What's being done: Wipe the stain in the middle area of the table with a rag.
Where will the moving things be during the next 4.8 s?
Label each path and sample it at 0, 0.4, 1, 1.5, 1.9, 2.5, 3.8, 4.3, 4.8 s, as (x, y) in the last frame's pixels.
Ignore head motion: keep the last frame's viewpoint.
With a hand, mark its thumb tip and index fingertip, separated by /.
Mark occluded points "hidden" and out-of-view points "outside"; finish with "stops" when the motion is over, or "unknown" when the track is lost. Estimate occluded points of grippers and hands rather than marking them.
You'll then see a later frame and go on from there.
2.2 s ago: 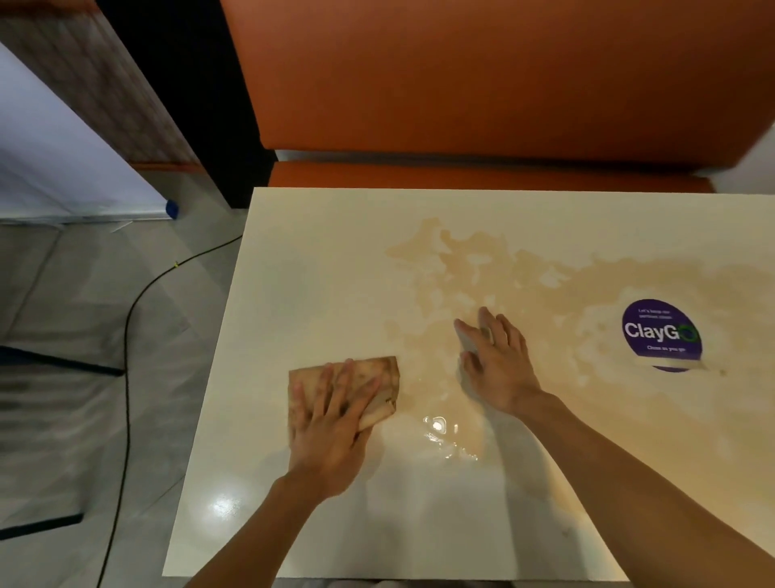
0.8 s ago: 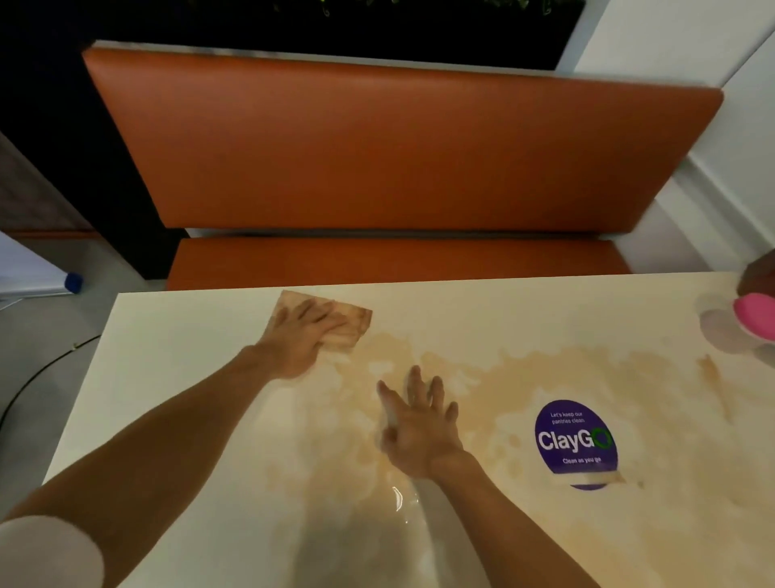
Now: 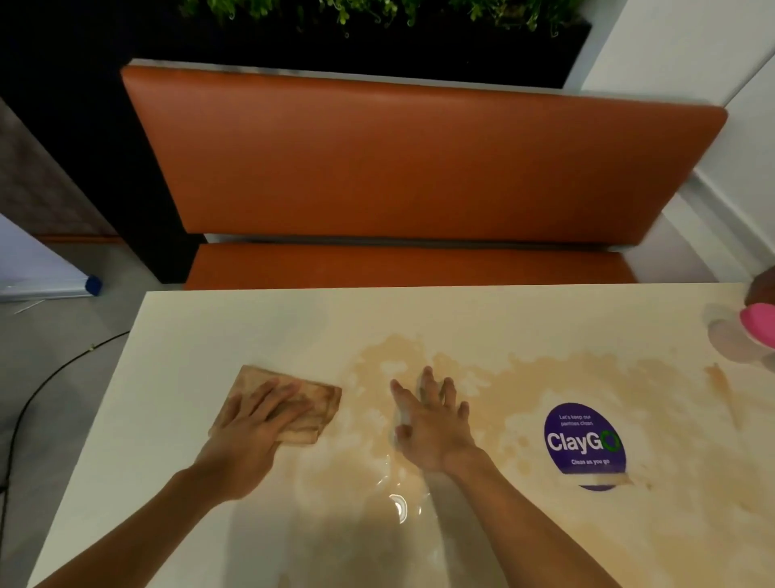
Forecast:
brown folded rag: (281, 405) (254, 500) (281, 579) (359, 296) (397, 335) (317, 435) (330, 384) (391, 354) (299, 436)
left hand: (268, 445)/(305, 401) (239, 562)/(280, 492) outside/(290, 561) (350, 324)/(350, 291) (385, 353)/(412, 331) (297, 480)/(334, 432) (310, 400)/(318, 397) (376, 370)/(412, 352) (286, 469)/(324, 431)
right hand: (402, 424)/(396, 379) (400, 425)/(397, 382) (414, 429)/(405, 402) (429, 428)/(430, 391) (428, 430)/(433, 394) (429, 431)/(433, 391) (445, 452)/(447, 415) (452, 459)/(462, 413) (453, 461)/(461, 416)

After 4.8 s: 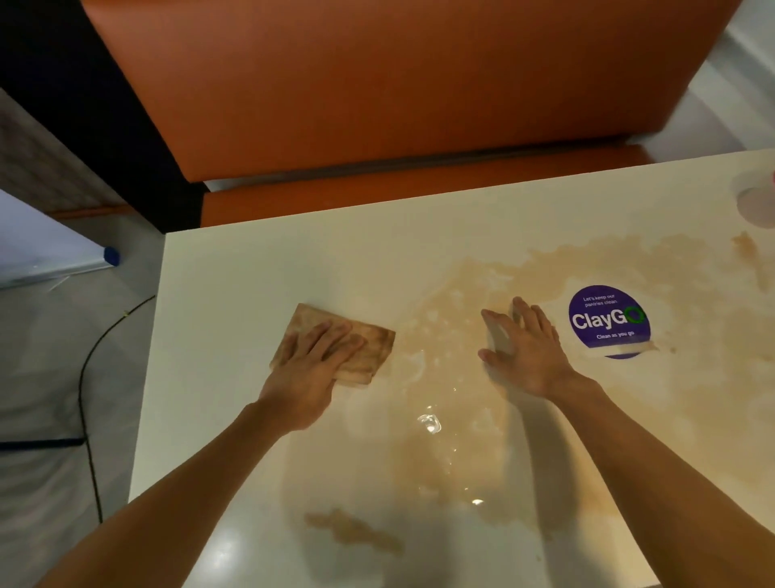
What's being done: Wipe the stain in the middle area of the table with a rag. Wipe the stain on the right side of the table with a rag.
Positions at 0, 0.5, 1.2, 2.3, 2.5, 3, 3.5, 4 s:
brown folded rag: (334, 344) (276, 452) (420, 548) (529, 489) (631, 507) (508, 559) (428, 556) (424, 483)
left hand: (328, 373)/(357, 337) (282, 494)/(295, 435) outside/(436, 547) (392, 455)/(402, 444) (329, 463)/(321, 423) (315, 485)/(315, 424) (319, 483)/(316, 426) (280, 429)/(279, 389)
right hand: (482, 349)/(485, 310) (477, 390)/(480, 352) (492, 426)/(484, 387) (521, 488)/(508, 459) (618, 505)/(607, 470) (472, 570)/(512, 510) outside/(421, 517) (430, 495)/(409, 461)

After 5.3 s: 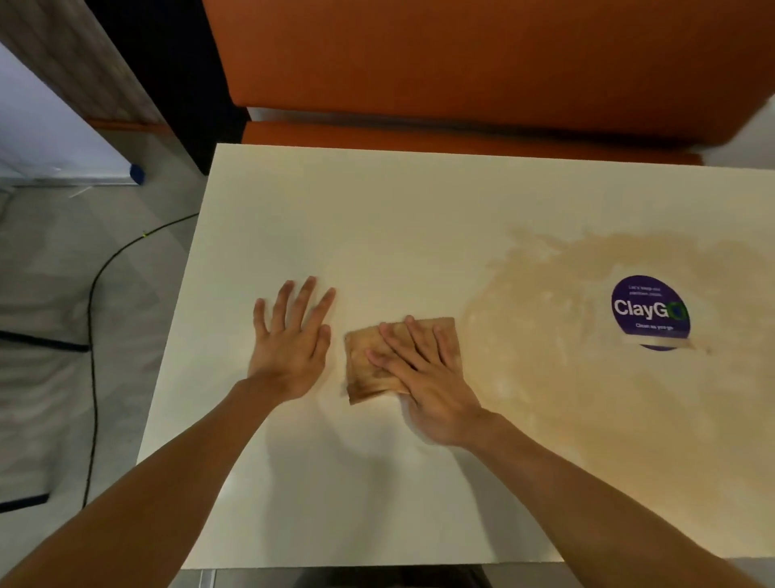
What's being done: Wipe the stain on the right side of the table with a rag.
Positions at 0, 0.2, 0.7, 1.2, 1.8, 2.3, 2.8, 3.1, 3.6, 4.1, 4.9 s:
brown folded rag: (402, 356) (416, 415) (466, 476) (543, 211) (507, 257) (466, 345) (494, 482) (517, 484) (614, 490) (512, 463) (481, 545)
left hand: (324, 325)/(327, 288) (326, 327)/(327, 288) (326, 329)/(328, 290) (402, 306)/(396, 264) (401, 305)/(395, 264) (400, 306)/(395, 264) (397, 307)/(396, 270) stops
right hand: (399, 383)/(371, 348) (432, 441)/(388, 415) (475, 497)/(437, 469) (556, 223)/(542, 203) (485, 276)/(489, 230) (459, 366)/(439, 327) (489, 507)/(460, 466) (537, 511)/(508, 459) (584, 492)/(622, 452) (476, 460)/(518, 422) (472, 573)/(445, 532)

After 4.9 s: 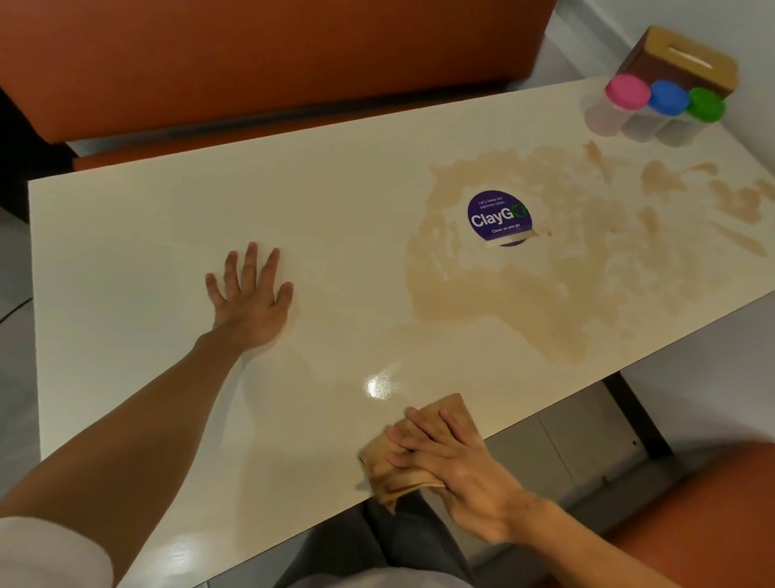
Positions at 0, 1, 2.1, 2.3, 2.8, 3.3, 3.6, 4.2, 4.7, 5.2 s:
brown folded rag: (420, 449) (380, 388) (420, 348) (410, 393) (439, 459) (472, 241) (469, 155) (429, 162) (407, 214) (440, 306)
left hand: (286, 285)/(274, 251) (281, 318)/(272, 281) (280, 319)/(273, 281) (281, 321)/(272, 283) (283, 322)/(273, 283) (344, 278)/(336, 248) (374, 245)/(348, 215) (371, 243)/(346, 216) (362, 239)/(348, 215) (350, 244)/(350, 213)
right hand: (420, 474)/(387, 453) (379, 418)/(350, 374) (409, 378)/(398, 332) (399, 425)/(386, 376) (439, 477)/(411, 463) (482, 255)/(462, 226) (479, 163)/(461, 152) (426, 183)/(408, 142) (414, 232)/(381, 210) (447, 326)/(420, 320)

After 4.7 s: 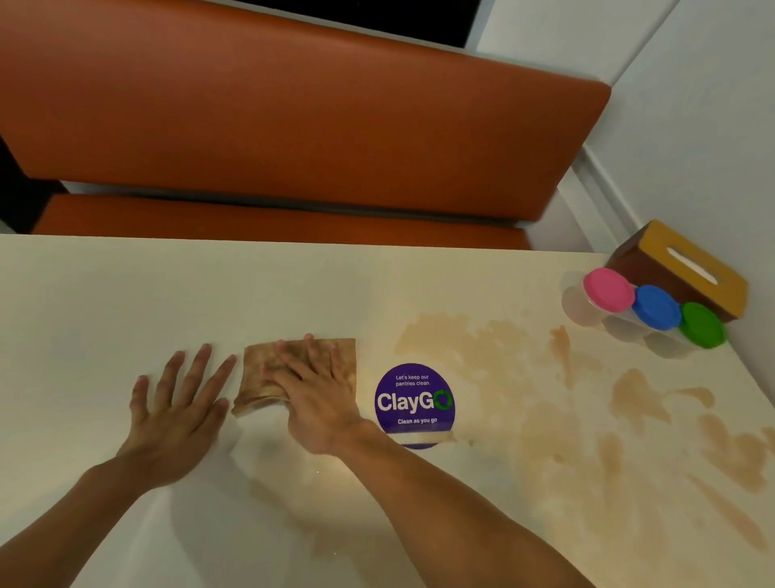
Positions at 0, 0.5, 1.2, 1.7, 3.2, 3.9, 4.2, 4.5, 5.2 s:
brown folded rag: (298, 373) (272, 528) (333, 345) (282, 457) (191, 468) outside outside outside (351, 567)
left hand: (219, 398)/(226, 356) (210, 395)/(229, 355) (213, 395)/(228, 353) (211, 395)/(228, 354) (180, 485)/(211, 432) outside/(333, 578) outside outside outside/(368, 526)
right hand: (298, 397)/(266, 362) (268, 566)/(231, 546) (334, 371)/(313, 333) (275, 489)/(253, 437) (440, 516)/(423, 508) (486, 521)/(463, 481) (486, 528)/(464, 480) (490, 520)/(467, 484) (491, 520)/(468, 483)

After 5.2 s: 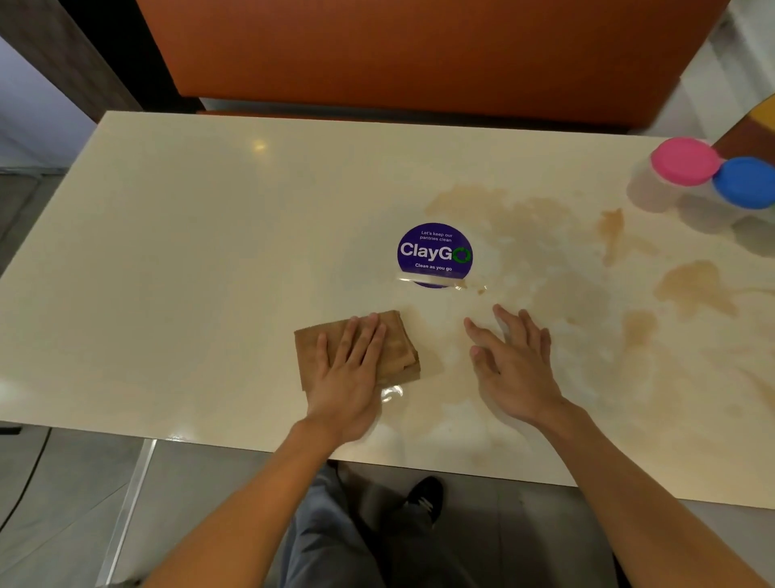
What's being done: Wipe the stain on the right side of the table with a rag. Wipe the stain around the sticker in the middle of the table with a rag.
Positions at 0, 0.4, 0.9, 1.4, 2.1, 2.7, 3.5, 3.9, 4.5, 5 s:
brown folded rag: (356, 352) (378, 427) (376, 295) (433, 404) (443, 414) (371, 405) (353, 396) (479, 459) (475, 375) (477, 252)
left hand: (371, 384)/(376, 333) (389, 472)/(400, 408) (358, 319)/(369, 310) (435, 442)/(468, 389) (452, 459)/(471, 393) (380, 444)/(393, 378) (363, 417)/(371, 368) (496, 511)/(510, 443) (485, 354)/(501, 368) (467, 199)/(487, 212)
right hand: (480, 343)/(467, 319) (477, 342)/(467, 318) (494, 345)/(478, 323) (511, 342)/(492, 322) (503, 340)/(490, 323) (502, 340)/(490, 324) (510, 341)/(494, 328) (523, 336)/(505, 325) (545, 319)/(486, 330) (473, 230)/(459, 228)

